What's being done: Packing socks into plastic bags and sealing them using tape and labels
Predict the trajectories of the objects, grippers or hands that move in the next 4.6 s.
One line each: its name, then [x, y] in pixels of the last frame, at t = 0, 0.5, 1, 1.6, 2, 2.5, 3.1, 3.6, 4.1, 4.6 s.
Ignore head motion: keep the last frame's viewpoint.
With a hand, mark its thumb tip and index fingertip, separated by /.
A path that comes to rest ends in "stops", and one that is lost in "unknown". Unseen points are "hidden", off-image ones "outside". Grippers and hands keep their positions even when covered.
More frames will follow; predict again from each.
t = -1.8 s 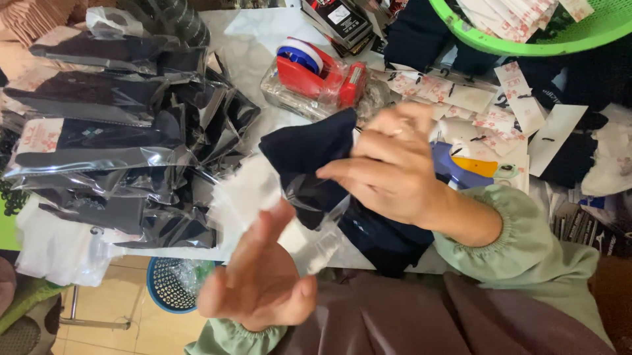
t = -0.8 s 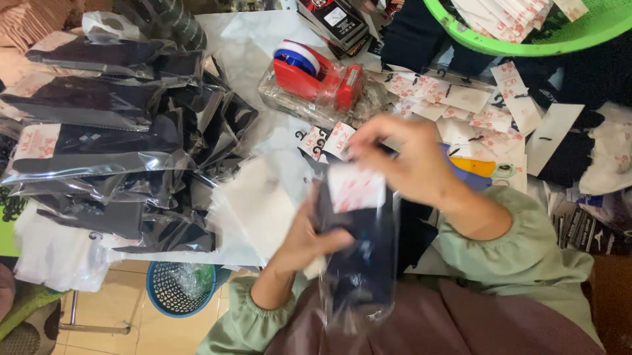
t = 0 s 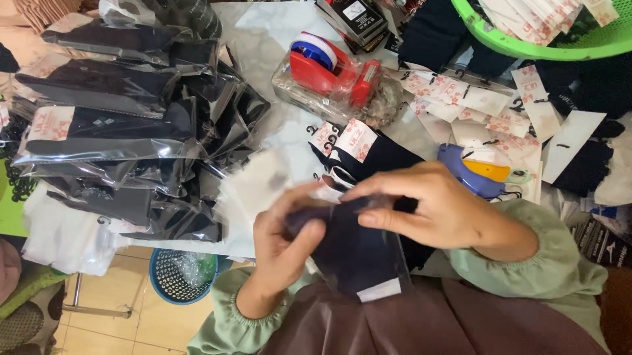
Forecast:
navy socks in clear plastic bag: [355, 247] [351, 221] [351, 220] [355, 230] [34, 108] [58, 98] stops
navy sock pair with floral label: [390, 161] [390, 161] [390, 161] [390, 161] [390, 161] [394, 172] [399, 174] [428, 207] [379, 208] [383, 209]
clear plastic bag: hidden hidden hidden hidden hidden [270, 211] [254, 204] [276, 198] [270, 186] [351, 129]
left hand: [314, 229]/[317, 182] [301, 211]/[316, 210] [305, 212]/[322, 211] [316, 225]/[333, 222] [78, 198]/[110, 164] [287, 237]/[255, 225] [255, 233]/[253, 240] [256, 188]/[270, 193] [274, 182]/[275, 179] [344, 227]/[312, 177]
right hand: [362, 221]/[347, 200] [360, 141]/[350, 145] [380, 75]/[378, 76] [339, 204]/[352, 175] [372, 164]/[382, 165] [378, 175]/[388, 144] [395, 160]/[392, 134] [432, 203]/[433, 177] [365, 206]/[378, 190] [386, 182]/[379, 176]

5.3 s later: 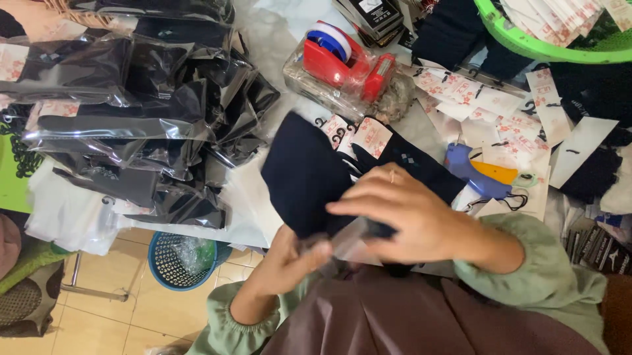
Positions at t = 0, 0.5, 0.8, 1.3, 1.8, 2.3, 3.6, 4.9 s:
navy sock pair with floral label: [311, 187] [312, 176] [323, 172] [329, 236] [333, 248] [357, 205] [334, 207] [346, 219]
clear plastic bag: [331, 232] [324, 210] [321, 198] [327, 223] [334, 245] [357, 206] [336, 210] [345, 220]
left hand: [325, 238]/[312, 229] [329, 242]/[244, 154] [308, 291]/[265, 249] [307, 177]/[306, 177] [331, 199]/[328, 188] [344, 241]/[338, 231] [286, 198]/[301, 197] [313, 217]/[328, 219]
right hand: [364, 259]/[339, 217] [351, 192]/[338, 198] [348, 171]/[338, 177] [340, 300]/[345, 290] [334, 212]/[344, 201] [384, 146]/[387, 144] [356, 96]/[357, 94] [333, 201]/[356, 197]

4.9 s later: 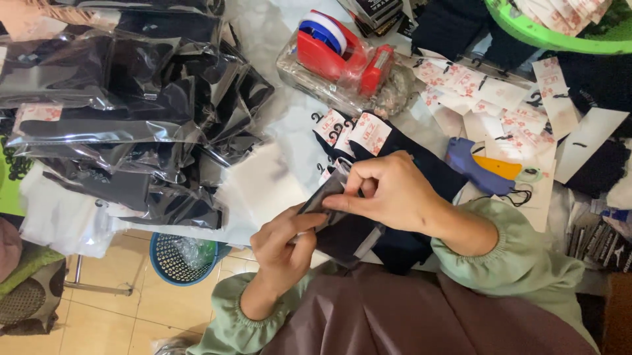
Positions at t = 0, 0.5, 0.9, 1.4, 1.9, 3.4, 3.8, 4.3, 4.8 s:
navy sock pair with floral label: [341, 222] [5, 65] [56, 68] stops
clear plastic bag: [341, 222] [5, 65] [56, 68] stops
navy sock pair with floral label: [415, 163] [415, 163] [392, 160] [405, 161] [393, 194] [363, 216] [378, 233] [313, 237] [324, 222]
clear plastic bag: hidden hidden [268, 189] [256, 185] [275, 192] [315, 138] [343, 188] [330, 231] [314, 196]
left hand: [308, 218]/[323, 221] [24, 145]/[56, 118] [264, 211]/[251, 207] [266, 221]/[238, 211] [268, 195]/[278, 199] [339, 191]/[332, 161] [352, 230]/[374, 210] [336, 259]/[288, 164] [315, 314]/[375, 263]
right hand: [328, 202]/[352, 197] [362, 159]/[395, 178] [378, 168]/[385, 135] [390, 158]/[403, 134] [383, 186]/[387, 170] [363, 194]/[372, 170] [363, 193]/[363, 177] [345, 229]/[339, 234] [352, 193]/[357, 197]

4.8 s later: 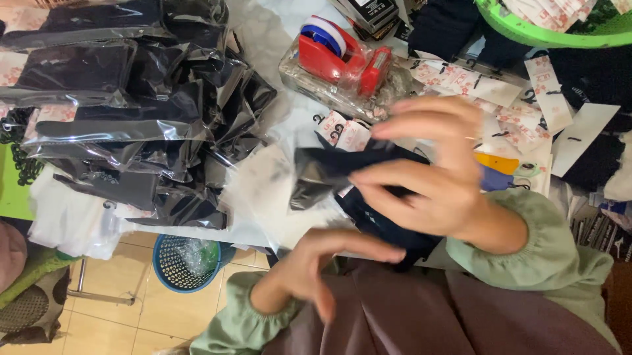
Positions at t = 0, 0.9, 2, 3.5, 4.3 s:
navy sock pair with floral label: [341, 170] [358, 222] [354, 204] hidden [268, 12]
clear plastic bag: [321, 182] [358, 222] [354, 202] hidden [268, 12]
clear plastic bag: hidden hidden hidden [263, 191] [295, 200]
left hand: [323, 298]/[379, 251] [328, 206]/[337, 193] [304, 188]/[316, 188] [263, 220]/[249, 218] [289, 188]/[301, 203]
right hand: [358, 179]/[362, 183] [353, 204]/[348, 155] [385, 90]/[385, 92] [372, 163]/[386, 139] [394, 151]/[405, 150]

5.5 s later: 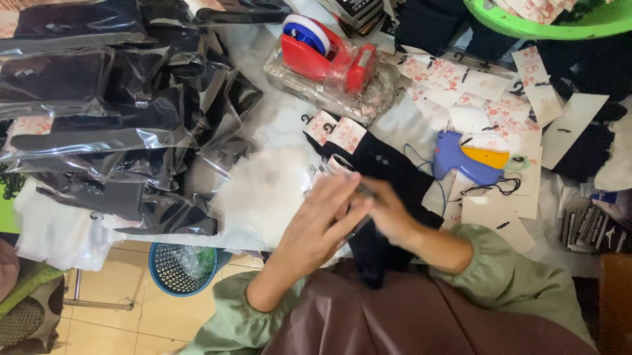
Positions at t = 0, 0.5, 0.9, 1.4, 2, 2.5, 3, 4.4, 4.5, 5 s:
navy sock pair with floral label: [367, 232] [291, 158] [331, 191] [296, 137] [297, 164] [283, 102] [306, 108] [361, 197] [333, 184] [333, 237]
clear plastic bag: [336, 192] [313, 231] [316, 227] [303, 197] [311, 198] [295, 165] [300, 143] [359, 201] [333, 189] [334, 237]
left hand: [341, 214]/[367, 199] [308, 246]/[293, 174] [314, 233]/[248, 129] [297, 180]/[208, 105] [221, 155]/[154, 116] [223, 171]/[228, 95] [211, 233]/[253, 183] [344, 229]/[339, 207] [329, 211]/[323, 192] [277, 222]/[292, 167]
right hand: [347, 190]/[341, 189] [330, 210]/[318, 200] [338, 197]/[353, 210] [321, 171]/[323, 189] [306, 163]/[312, 169] [298, 142]/[304, 149] [306, 107]/[306, 123] [383, 118]/[388, 107] [365, 155]/[356, 125] [335, 200]/[324, 183]

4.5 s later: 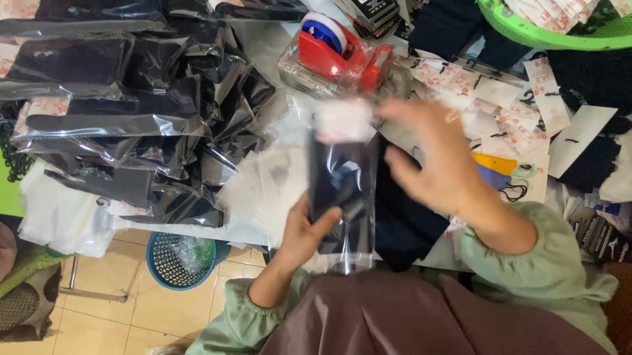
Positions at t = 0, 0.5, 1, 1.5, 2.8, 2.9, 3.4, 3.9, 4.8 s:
navy sock pair with floral label: [344, 182] [347, 233] [340, 212] [336, 205] [253, 35] stops
clear plastic bag: [344, 187] [347, 233] [340, 210] [336, 202] [253, 35] stops
navy sock pair with floral label: hidden hidden hidden [394, 198] [394, 198] [392, 189] [391, 195] [404, 185] [397, 180]
clear plastic bag: hidden hidden hidden hidden [274, 198] [262, 191] [277, 197] [283, 190] [342, 113]
left hand: [340, 209]/[334, 190] [298, 212]/[312, 160] [298, 193]/[309, 190] [299, 190]/[312, 190] [288, 219]/[258, 212] [281, 219]/[266, 219] [310, 222]/[302, 219] [244, 174]/[247, 181] [336, 199]/[320, 165]
right hand: [383, 153]/[377, 123] [355, 195]/[344, 177] [352, 126]/[346, 137] [393, 59]/[392, 65] [373, 184]/[381, 158] [370, 188]/[376, 166] [352, 206]/[360, 182] [390, 188]/[389, 175] [381, 172]/[380, 165]

